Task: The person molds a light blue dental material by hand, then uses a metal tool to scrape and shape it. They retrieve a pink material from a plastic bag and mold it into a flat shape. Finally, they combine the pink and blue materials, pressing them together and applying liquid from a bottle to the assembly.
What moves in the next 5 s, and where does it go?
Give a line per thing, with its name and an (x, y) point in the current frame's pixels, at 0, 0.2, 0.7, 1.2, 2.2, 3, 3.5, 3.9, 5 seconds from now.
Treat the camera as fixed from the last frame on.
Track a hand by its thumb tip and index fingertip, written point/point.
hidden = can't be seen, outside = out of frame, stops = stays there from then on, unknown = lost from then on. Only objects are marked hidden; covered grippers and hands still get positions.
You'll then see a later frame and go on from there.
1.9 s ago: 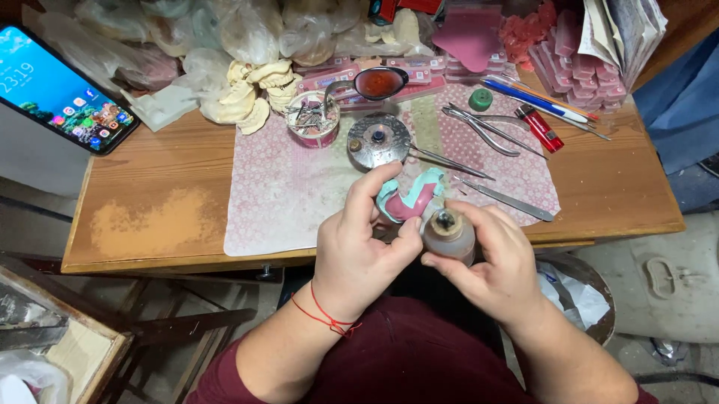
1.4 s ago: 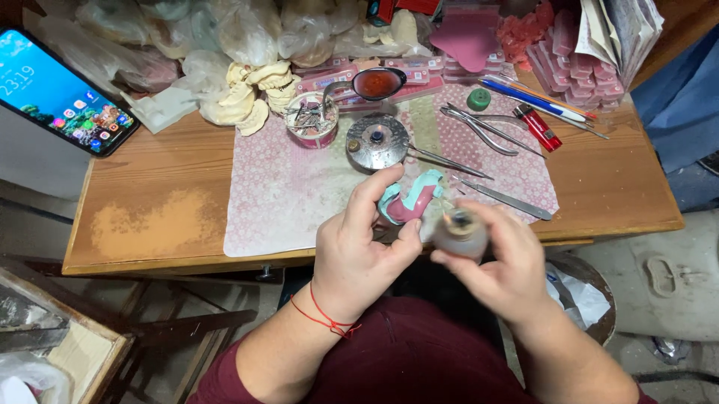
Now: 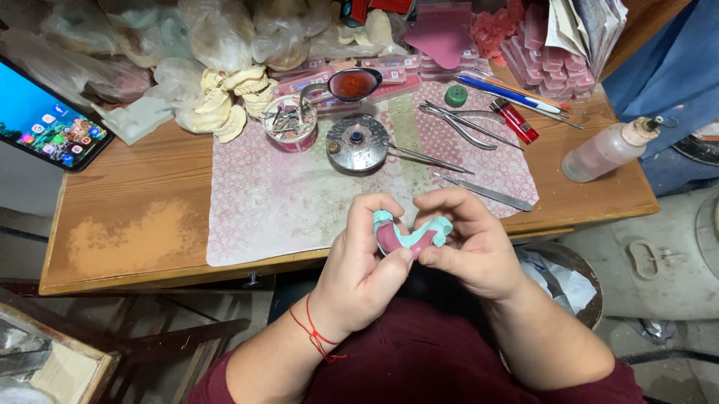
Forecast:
light blue dental mold with pink wax rim: (411, 239) (406, 247) (401, 257) (401, 262) (403, 257) (405, 239) (384, 211) (392, 202) (386, 211)
translucent plastic torch bottle: (604, 151) (604, 151) (604, 151) (604, 151) (604, 151) (604, 151) (614, 152) (526, 186) (597, 150)
left hand: (404, 255)/(399, 216) (397, 262)/(395, 219) (407, 265)/(396, 229) (406, 277)/(403, 233) (398, 271)/(405, 229) (399, 253)/(392, 222) (381, 231)/(360, 196) (387, 226)/(371, 195) (381, 231)/(366, 191)
right hand: (422, 258)/(426, 200) (416, 268)/(416, 243) (413, 286)/(418, 257) (414, 295)/(421, 268) (415, 290)/(421, 260) (430, 245)/(422, 194) (582, 160)/(666, 135) (506, 206)/(543, 174) (576, 156)/(624, 140)

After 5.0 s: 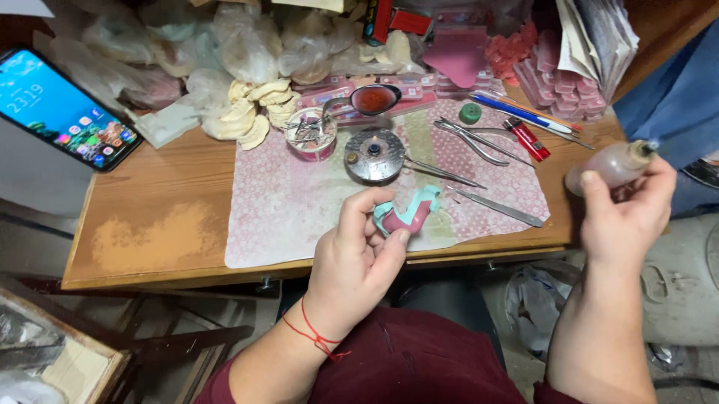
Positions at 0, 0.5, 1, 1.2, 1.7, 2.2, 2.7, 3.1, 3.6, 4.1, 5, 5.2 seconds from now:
light blue dental mold with pink wax rim: (407, 218) (445, 231) (454, 231) (451, 231) (449, 229) (440, 232) (423, 239) (408, 255) (430, 262) (412, 260) (336, 215) (347, 216)
left hand: (401, 237)/(388, 198) (443, 253)/(428, 221) (448, 258)/(444, 246) (446, 260)/(444, 247) (440, 257)/(445, 245) (435, 250)/(430, 235) (421, 252)/(412, 219) (410, 253)/(415, 218) (436, 292)/(424, 222) (399, 273)/(402, 249) (333, 226)/(336, 216) (342, 229)/(350, 216)
right hand: (589, 173)/(636, 159) (506, 241)/(496, 189) (456, 232)/(470, 182) (452, 230)/(464, 187) (447, 225)/(446, 201) (448, 229)/(444, 186) (519, 214)/(440, 185) (429, 282)/(430, 251) (451, 281)/(452, 261) (443, 283)/(431, 243) (354, 329)/(347, 315) (451, 219)/(445, 215)

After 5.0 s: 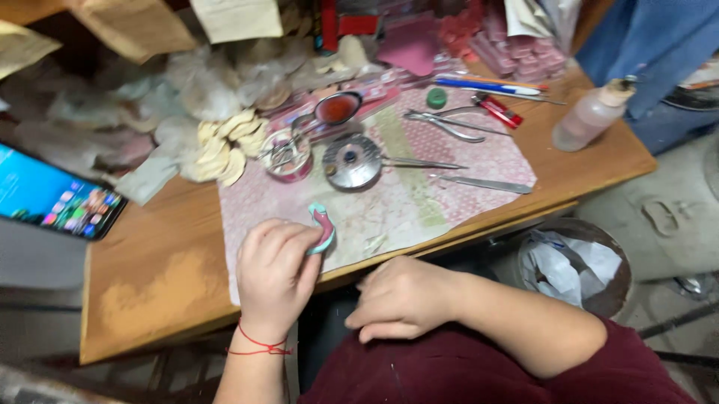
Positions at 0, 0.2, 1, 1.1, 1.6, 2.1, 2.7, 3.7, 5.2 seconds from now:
thin metal wax carver: (462, 123) (462, 123) (471, 110) (469, 96) (410, 157) (417, 157) (418, 158) (419, 159) (390, 228)
left hand: (319, 244)/(319, 234) (330, 244)/(334, 229) (332, 260)/(313, 208) (330, 259)/(310, 203) (337, 261)/(311, 202) (333, 261)/(314, 202) (331, 257)/(313, 203) (329, 250)/(321, 236) (319, 250)/(318, 237)
right hand: (361, 340)/(352, 327) (432, 209)/(426, 206) (487, 115)/(466, 65) (449, 142)/(449, 92) (407, 152)/(397, 151) (421, 151)/(403, 150) (421, 152)/(400, 150) (421, 151)/(401, 150) (371, 226)/(363, 229)

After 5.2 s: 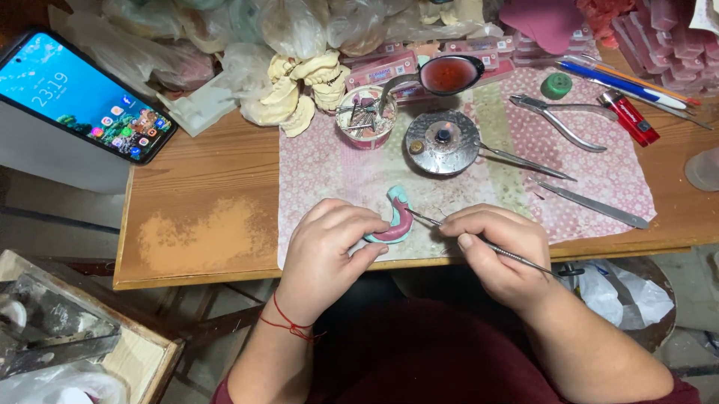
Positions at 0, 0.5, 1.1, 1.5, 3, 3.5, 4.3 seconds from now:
thin metal wax carver: (479, 240) (483, 254) (482, 273) (475, 281) (481, 284) (462, 260) outside
flat steel scalpel: (593, 205) (593, 205) (593, 205) (593, 205) (593, 205) (597, 203) outside
left hand: (384, 242)/(388, 228) (385, 242)/(386, 230) (387, 244)/(387, 231) (384, 245)/(380, 225) (476, 301)/(481, 277) (463, 275)/(476, 275) outside
right hand: (459, 234)/(444, 233) (465, 247)/(451, 252) (458, 259)/(444, 265) (448, 267)/(433, 269) (506, 330)/(479, 323) (613, 216)/(598, 201) outside

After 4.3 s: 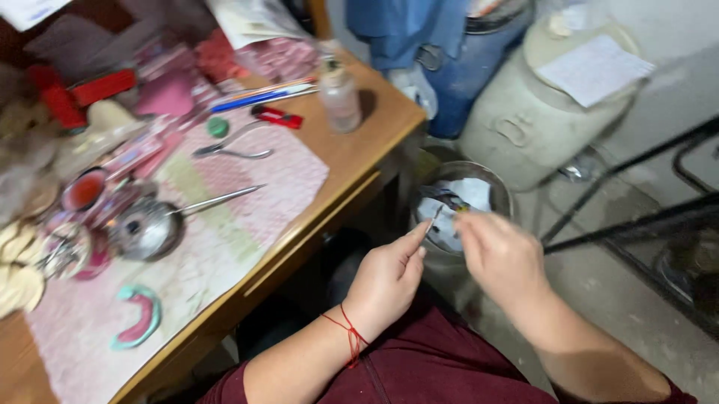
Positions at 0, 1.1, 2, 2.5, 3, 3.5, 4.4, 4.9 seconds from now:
thin metal wax carver: (431, 222) (471, 219) hidden hidden (416, 234) (208, 316) (235, 152) (188, 179)
flat steel scalpel: (455, 213) (490, 216) (505, 205) (485, 203) (465, 201) (264, 142) (249, 161) (238, 175)
left hand: (422, 251)/(431, 223) (459, 247)/(467, 220) (425, 262)/(456, 223) (420, 258)/(454, 224) (375, 271)/(401, 232) (217, 308)/(220, 294) (143, 362)/(124, 356) (152, 340)/(123, 325)
right hand: (460, 226)/(455, 218) (501, 226)/(493, 220) (518, 210)/(514, 214) (515, 225)/(499, 228) (466, 209)/(460, 196) (298, 145)/(278, 139) (265, 153)/(256, 147) (223, 225)/(208, 225)

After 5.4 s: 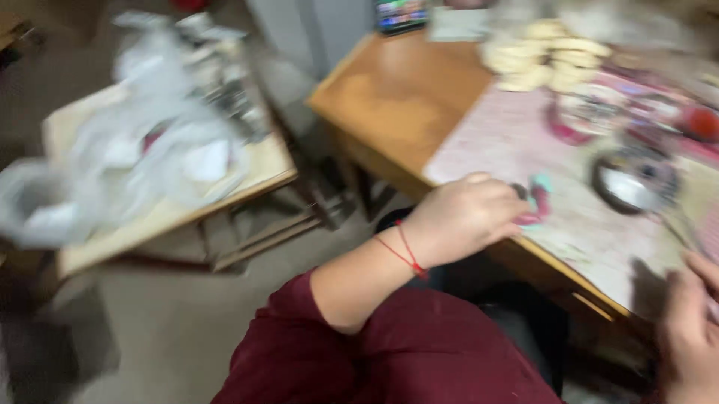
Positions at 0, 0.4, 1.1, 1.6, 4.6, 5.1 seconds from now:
light blue dental mold with pink wax rim: (537, 202) (333, 220) (205, 153) hidden hidden hidden
crumpled clear plastic bag with light blue contents: (152, 62) (152, 62) (152, 62) (152, 62) outside outside
left hand: (527, 229)/(531, 213) (329, 248)/(325, 231) (215, 161)/(204, 159) (212, 172)/(194, 161) outside outside
right hand: (679, 275)/(685, 254) (505, 279)/(497, 266) (380, 242)/(371, 226) (365, 239)/(357, 222) unknown

